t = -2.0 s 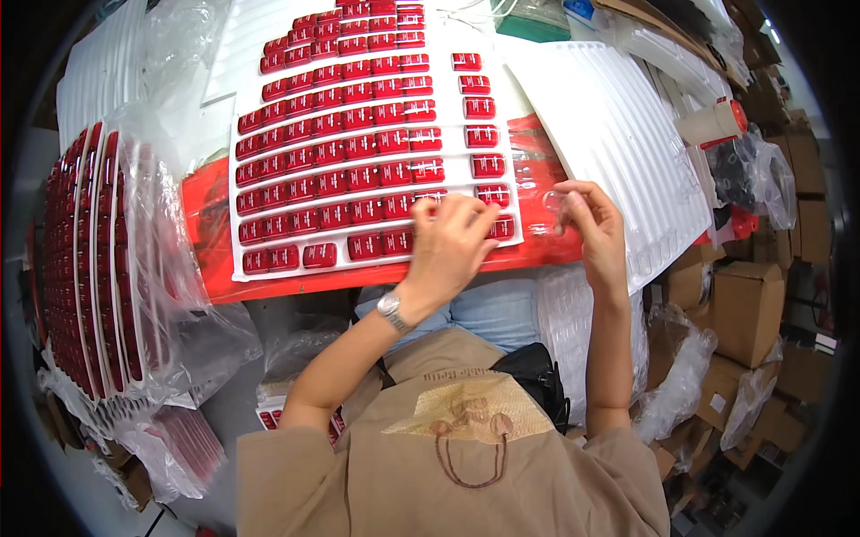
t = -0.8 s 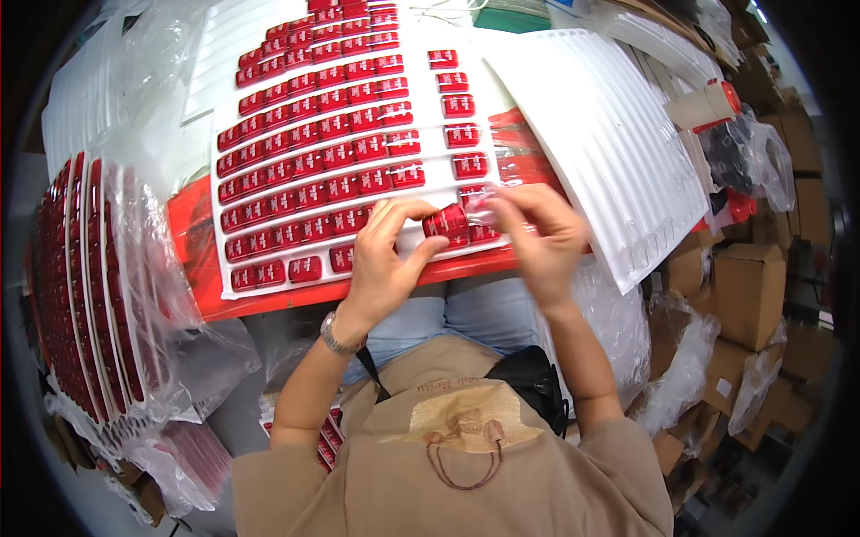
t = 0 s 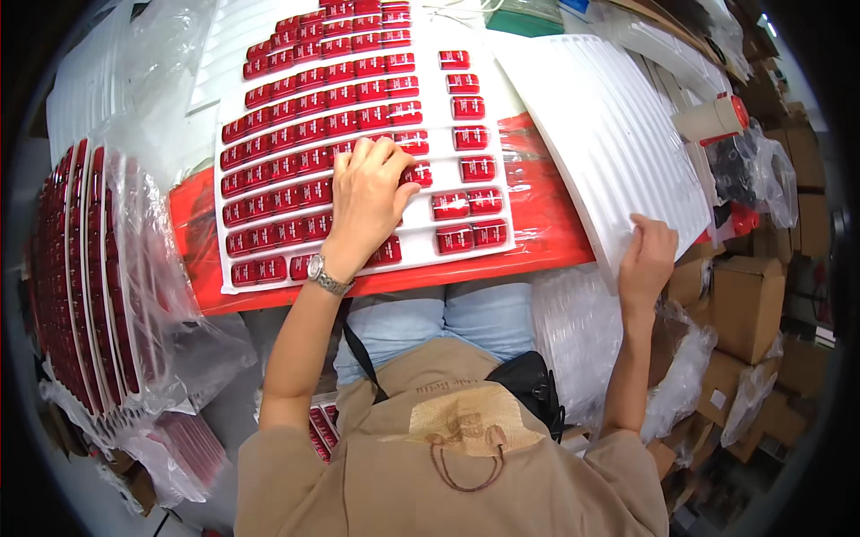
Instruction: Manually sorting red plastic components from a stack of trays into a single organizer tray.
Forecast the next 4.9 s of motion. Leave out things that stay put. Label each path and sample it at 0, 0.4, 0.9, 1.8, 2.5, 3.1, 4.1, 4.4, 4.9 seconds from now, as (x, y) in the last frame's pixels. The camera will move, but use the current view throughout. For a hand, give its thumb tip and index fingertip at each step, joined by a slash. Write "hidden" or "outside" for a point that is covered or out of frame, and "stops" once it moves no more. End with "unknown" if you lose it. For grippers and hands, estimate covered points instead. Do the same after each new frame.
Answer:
red plastic component: (417, 175) (382, 167) (465, 222) (460, 212) (451, 190) (440, 172) stops
red plastic component: (411, 141) (411, 141) (411, 141) (411, 141) (426, 140) (438, 139) stops
red plastic component: (404, 111) (404, 111) (404, 111) (404, 111) (404, 111) hidden (414, 113) (429, 109) (429, 109)
red plastic component: (402, 86) (402, 86) (402, 86) (402, 86) (402, 86) (402, 86) (396, 88) (395, 89) (452, 139)
clear plastic cap: hidden hidden (573, 206) (478, 206) (484, 189) hidden hidden hidden hidden
clear plastic cap: hidden hidden hidden hidden hidden hidden hidden (510, 129) (476, 120)
left hand: (411, 189)/(408, 163) (390, 185)/(375, 153) (465, 243)/(464, 204) (458, 228)/(456, 195) (438, 203)/(439, 168) (430, 146)/(422, 119) (433, 125)/(426, 98) (403, 102)/(395, 78) (458, 155)/(452, 131)
right hand: (636, 229)/(635, 216) (667, 155)/(672, 140) (574, 205)/(585, 171) (527, 240)/(537, 188) (503, 177)/(501, 176) (649, 267)/(650, 248) (499, 116)/(484, 108) (513, 123)/(514, 105) (483, 116)/(493, 111)

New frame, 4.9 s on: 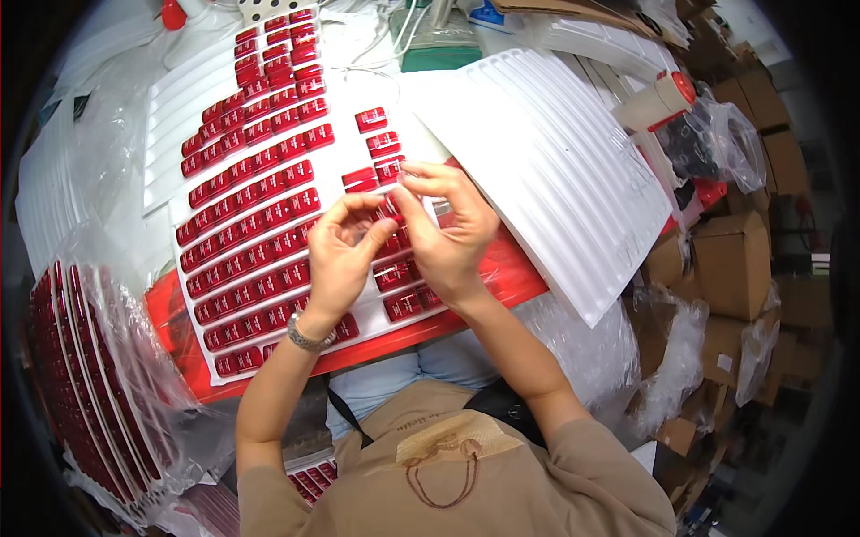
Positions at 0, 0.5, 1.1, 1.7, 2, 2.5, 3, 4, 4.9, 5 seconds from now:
white ribbed tray: (558, 168) (553, 169) (525, 149) (525, 149) (525, 149) (525, 149) (546, 171) (541, 156) stops
red plastic component: (386, 209) (335, 152) (354, 153) stops
red plastic component: (317, 136) (323, 132) (329, 128) (333, 129) (345, 127) stops
red plastic component: hidden hidden hidden hidden (312, 143) (337, 192) (320, 140) hidden (313, 139) (313, 139)
red plastic component: hidden hidden hidden hidden hidden hidden hidden (259, 165) (280, 151) (280, 151)
left hand: (394, 225)/(384, 200) (339, 170)/(326, 152) (334, 146)/(322, 126) (338, 146)/(324, 128) (328, 146)/(317, 126) (328, 198)/(332, 174) (319, 151)/(308, 133) (269, 180)/(255, 153) (313, 177)/(303, 156) (315, 181)/(306, 161)
right hand: (408, 185)/(415, 180) (620, 250)/(629, 217) (585, 181)/(591, 190) (404, 115)/(397, 105) (409, 124)/(404, 112) (341, 218)/(331, 158) (624, 168)/(642, 155) (289, 155)/(281, 139) (369, 124)/(364, 110) (356, 127)/(353, 109)

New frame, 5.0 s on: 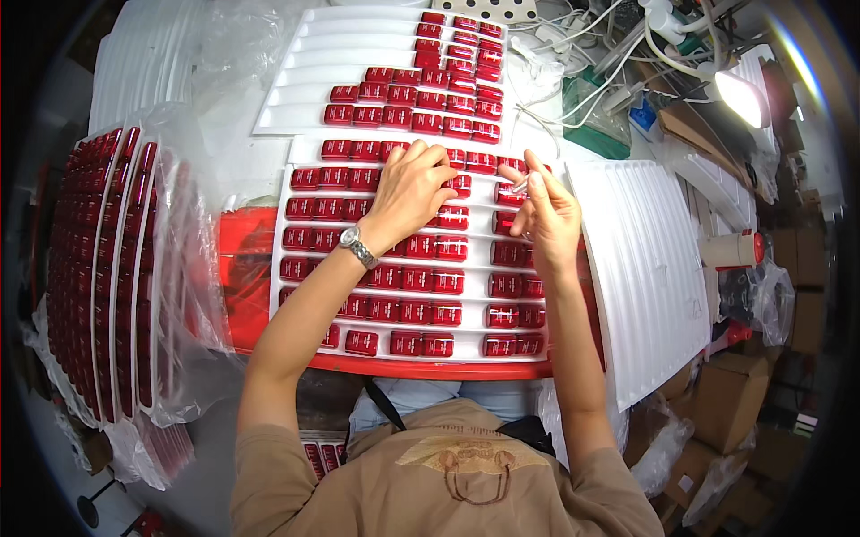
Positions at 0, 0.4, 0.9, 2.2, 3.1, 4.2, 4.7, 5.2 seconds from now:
red plastic component: (456, 185) (467, 182) (481, 190) stops
red plastic component: hidden hidden hidden (456, 216) (480, 219) stops
red plastic component: hidden hidden hidden hidden hidden hidden (419, 244) (431, 294)
clear plastic cap: hidden hidden hidden hidden (629, 243) (487, 258) hidden hidden
clear plastic cap: hidden hidden hidden hidden hidden hidden (529, 261) (442, 292)
left hand: (455, 197)/(454, 175) (470, 197)/(466, 178) (448, 209)/(448, 189) (459, 231)/(455, 208) (454, 245)/(454, 222) (476, 273)/(475, 245) (426, 259)/(426, 235) (438, 308)/(434, 280)
right hand: (530, 177)/(524, 155) (564, 191)/(555, 171) (510, 198)/(496, 183) (683, 258)/(691, 246) (616, 249)/(634, 224) (510, 267)/(515, 266) (543, 261)/(534, 250) (530, 363)/(559, 298)

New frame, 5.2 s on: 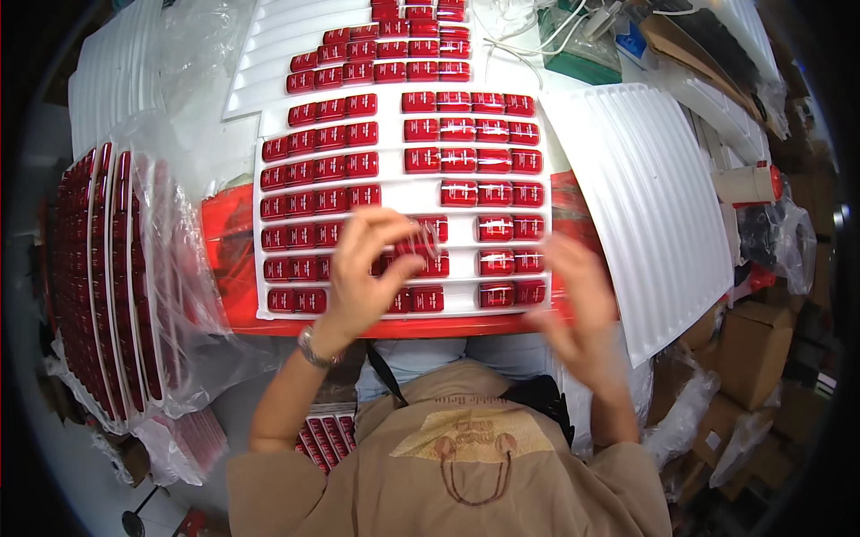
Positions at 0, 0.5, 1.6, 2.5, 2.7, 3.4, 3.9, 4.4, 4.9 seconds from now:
white ribbed tray: (648, 201) (680, 229) hidden hidden hidden hidden hidden hidden hidden
red plastic component: (414, 246) hidden (464, 193) (426, 194) stops
red plastic component: (363, 197) (363, 197) (363, 197) (365, 196) (371, 195) (368, 193) (383, 196) stops
red plastic component: hidden hidden hidden (363, 162) (363, 162) (363, 162) (369, 163) (403, 197) (382, 162)
left hand: (425, 260)/(417, 230) (385, 200)/(388, 171) (464, 238)/(472, 209) (357, 210)/(355, 187) (371, 210)/(369, 184) (373, 211)/(369, 186) (366, 174)/(363, 152) (408, 218)/(396, 183) (370, 143)/(367, 119)
right hand: (531, 317)/(558, 241) (679, 323)/(689, 287) (617, 515)/(621, 518) (634, 205)/(637, 194) (652, 191)/(655, 180) (589, 170)/(602, 148) (621, 163)/(632, 155) (434, 205)/(436, 180) (558, 115)/(558, 92)

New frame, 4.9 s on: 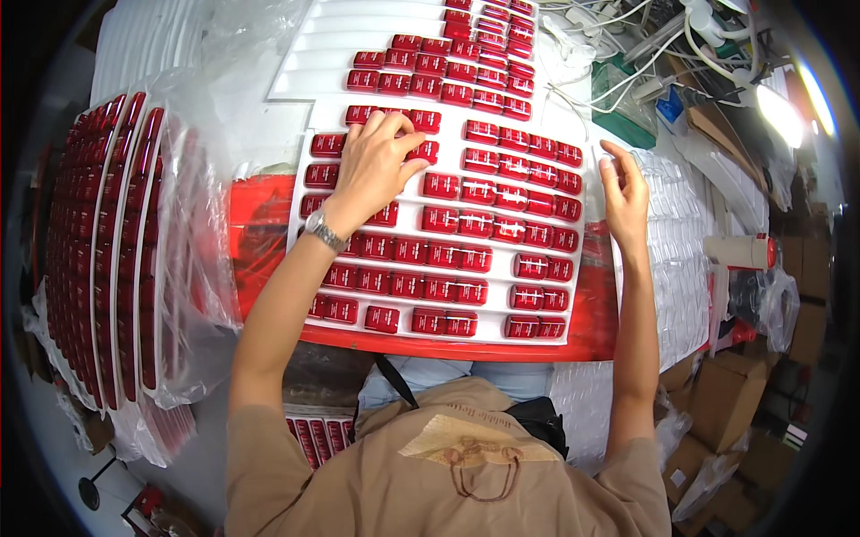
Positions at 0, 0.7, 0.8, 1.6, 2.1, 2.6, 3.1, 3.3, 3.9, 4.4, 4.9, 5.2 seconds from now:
red plastic component: (422, 152) (447, 157) (447, 157) (447, 157) (447, 157) (447, 157) (447, 157) (447, 157) hidden hidden hidden hidden
red plastic component: (425, 121) (425, 125) (421, 124) (484, 177) (468, 151) (453, 127) (453, 127) (453, 127) hidden hidden hidden hidden
red plastic component: hidden hidden hidden hidden hidden (439, 157) (417, 122) stops
red plastic component: hidden hidden hidden hidden hidden hidden (392, 153) (392, 151) (427, 180) (412, 152) stops
red plastic component: hidden hidden hidden hidden hidden hidden (389, 183) (389, 183) (389, 183) (389, 184) (394, 182) (415, 184)
clear plastic cap: hidden hidden hidden hidden hidden hidden hidden hidden hidden (499, 187) (408, 183) hidden
left hand: (422, 162)/(424, 138) (441, 157)/(440, 137) (435, 147)/(433, 128) (478, 188)/(478, 161) (408, 125)/(412, 104) (435, 175)/(437, 143) (416, 131)/(415, 110) (397, 153)/(396, 134) (423, 198)/(423, 166) (392, 191)/(394, 166) (401, 195)/(401, 171) (393, 158)/(394, 138)
right hand: (597, 169)/(600, 148) (603, 192)/(614, 171) (603, 190)/(614, 170) (514, 179)/(543, 134) (609, 176)/(613, 169) (454, 153)/(457, 141) (624, 164)/(634, 153) (625, 146)/(628, 141) (440, 164)/(459, 177) (495, 183)/(497, 169) (549, 184)/(555, 155) (638, 161)/(645, 153)

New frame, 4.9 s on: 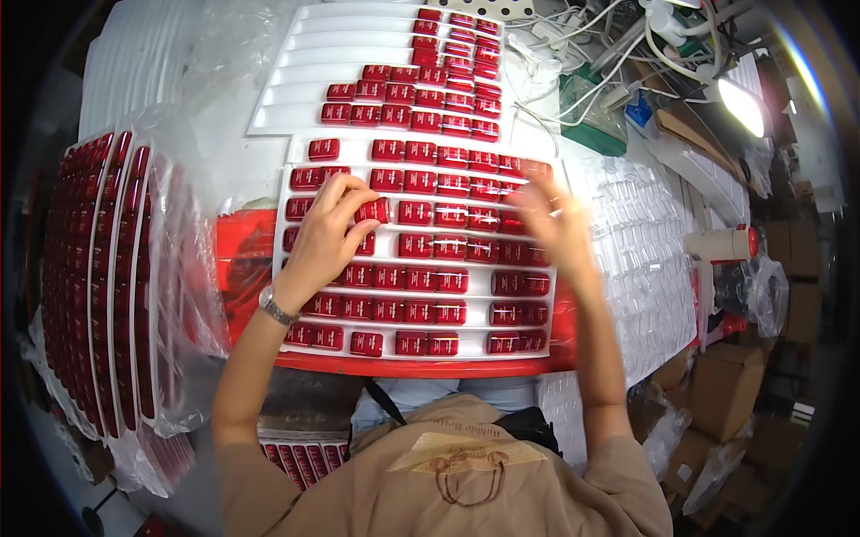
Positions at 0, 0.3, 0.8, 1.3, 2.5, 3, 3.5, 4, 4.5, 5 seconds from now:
red plastic component: (372, 209) (393, 210) (393, 210) (393, 210) (393, 210) hidden hidden hidden hidden hidden
red plastic component: (324, 149) (324, 149) (412, 191) (372, 145) (365, 149) (365, 149) hidden hidden hidden hidden
red plastic component: hidden hidden hidden hidden (368, 177) (389, 199) hidden hidden hidden hidden
red plastic component: hidden hidden hidden hidden hidden hidden hidden hidden (395, 255) (316, 141)
left hand: (380, 222)/(379, 199) (371, 186)/(371, 166) (409, 212)/(412, 177) (378, 165)/(371, 140) (362, 185)/(363, 168) (401, 210)/(389, 177) (352, 181)/(346, 160) (119, 135)/(106, 144) (390, 269)/(385, 234) (324, 157)/(319, 139)
right hand: (523, 202)/(528, 173) (613, 171)/(620, 162) (437, 205)/(437, 175) (610, 192)/(617, 182) (606, 187)/(613, 178) (454, 178)/(459, 157) (634, 203)/(646, 191) (642, 213)/(649, 213) (412, 258)/(425, 237) (606, 184)/(612, 176)

